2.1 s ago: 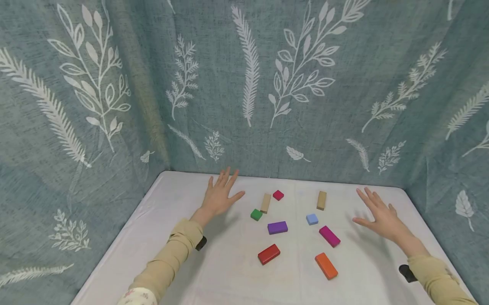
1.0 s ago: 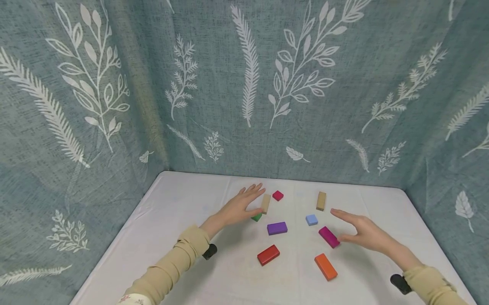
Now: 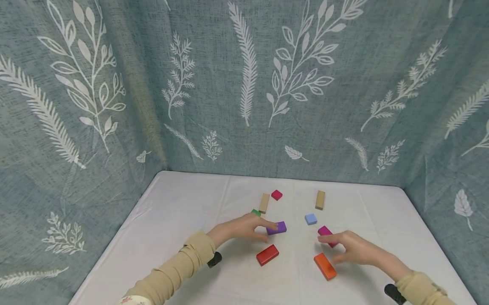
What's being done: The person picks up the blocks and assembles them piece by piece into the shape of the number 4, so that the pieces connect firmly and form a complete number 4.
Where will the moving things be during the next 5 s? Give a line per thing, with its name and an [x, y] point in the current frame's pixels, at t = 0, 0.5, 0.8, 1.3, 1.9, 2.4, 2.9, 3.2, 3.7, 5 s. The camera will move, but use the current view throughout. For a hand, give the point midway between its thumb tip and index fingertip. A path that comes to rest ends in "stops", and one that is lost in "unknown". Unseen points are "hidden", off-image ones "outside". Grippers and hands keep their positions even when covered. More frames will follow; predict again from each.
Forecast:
long red block: [267, 255] [267, 255] [268, 254] [268, 255] [267, 256] [273, 253] [285, 249] [290, 247] [297, 245] [297, 242]
long orange block: [325, 266] [325, 266] [325, 267] [325, 266] [325, 266] [323, 263] [323, 260] [323, 260] [323, 257] [316, 255]
left hand: [263, 233] [262, 249] [261, 252] [258, 251] [257, 251] [261, 250] [273, 247] [279, 246] [285, 244] [285, 241]
right hand: [311, 249] [310, 258] [310, 262] [313, 262] [312, 261] [311, 259] [311, 258] [312, 257] [311, 254] [304, 252]

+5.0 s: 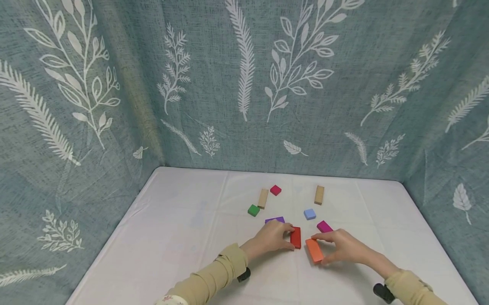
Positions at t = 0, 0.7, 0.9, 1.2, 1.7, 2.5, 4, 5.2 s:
long orange block: [315, 251] [306, 259] [304, 260] [303, 260] [300, 259] stops
left hand: [284, 237] [282, 239] [281, 239] [280, 239] [281, 238] [282, 237] [289, 247] [288, 249]
right hand: [303, 248] [294, 255] [293, 256] [292, 256] [290, 257] [291, 250] [304, 237] [318, 230]

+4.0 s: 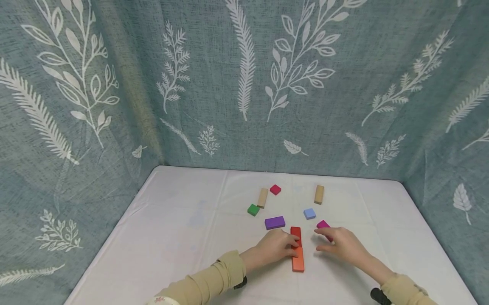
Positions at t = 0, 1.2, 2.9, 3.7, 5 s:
right hand: [304, 237] [318, 231] [317, 232] [314, 228] [309, 223]

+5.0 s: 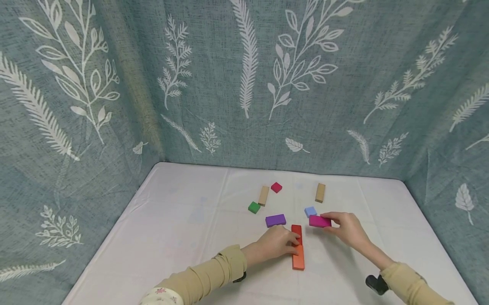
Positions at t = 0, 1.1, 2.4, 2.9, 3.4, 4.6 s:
long magenta block: [320, 221] [313, 224] stops
right hand: [310, 220] [304, 223] [301, 222] [301, 222] [302, 221] [309, 202]

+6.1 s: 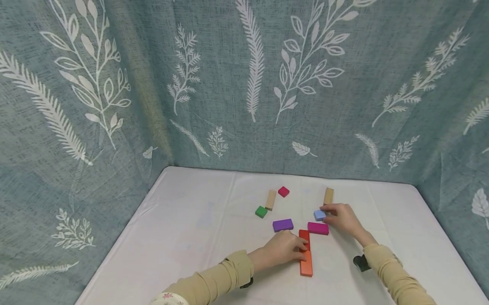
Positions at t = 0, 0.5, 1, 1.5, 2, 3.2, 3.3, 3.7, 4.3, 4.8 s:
small light blue block: [319, 215] [318, 212] [311, 218] [302, 221] [301, 224] stops
right hand: [310, 211] [308, 211] [302, 217] [294, 220] [292, 222] [296, 217] [298, 214] [312, 203] [325, 197] [326, 195]

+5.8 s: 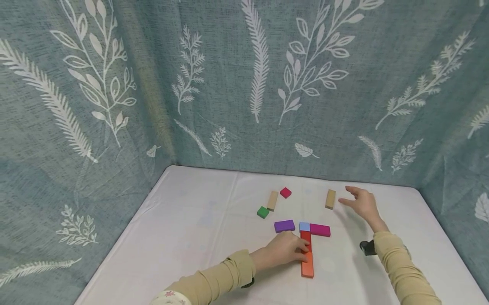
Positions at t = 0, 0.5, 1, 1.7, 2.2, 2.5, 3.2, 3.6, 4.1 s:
right hand: [329, 192] [324, 196] [321, 202] [319, 200] [319, 200] [319, 199] [322, 196] [321, 193] [319, 191]

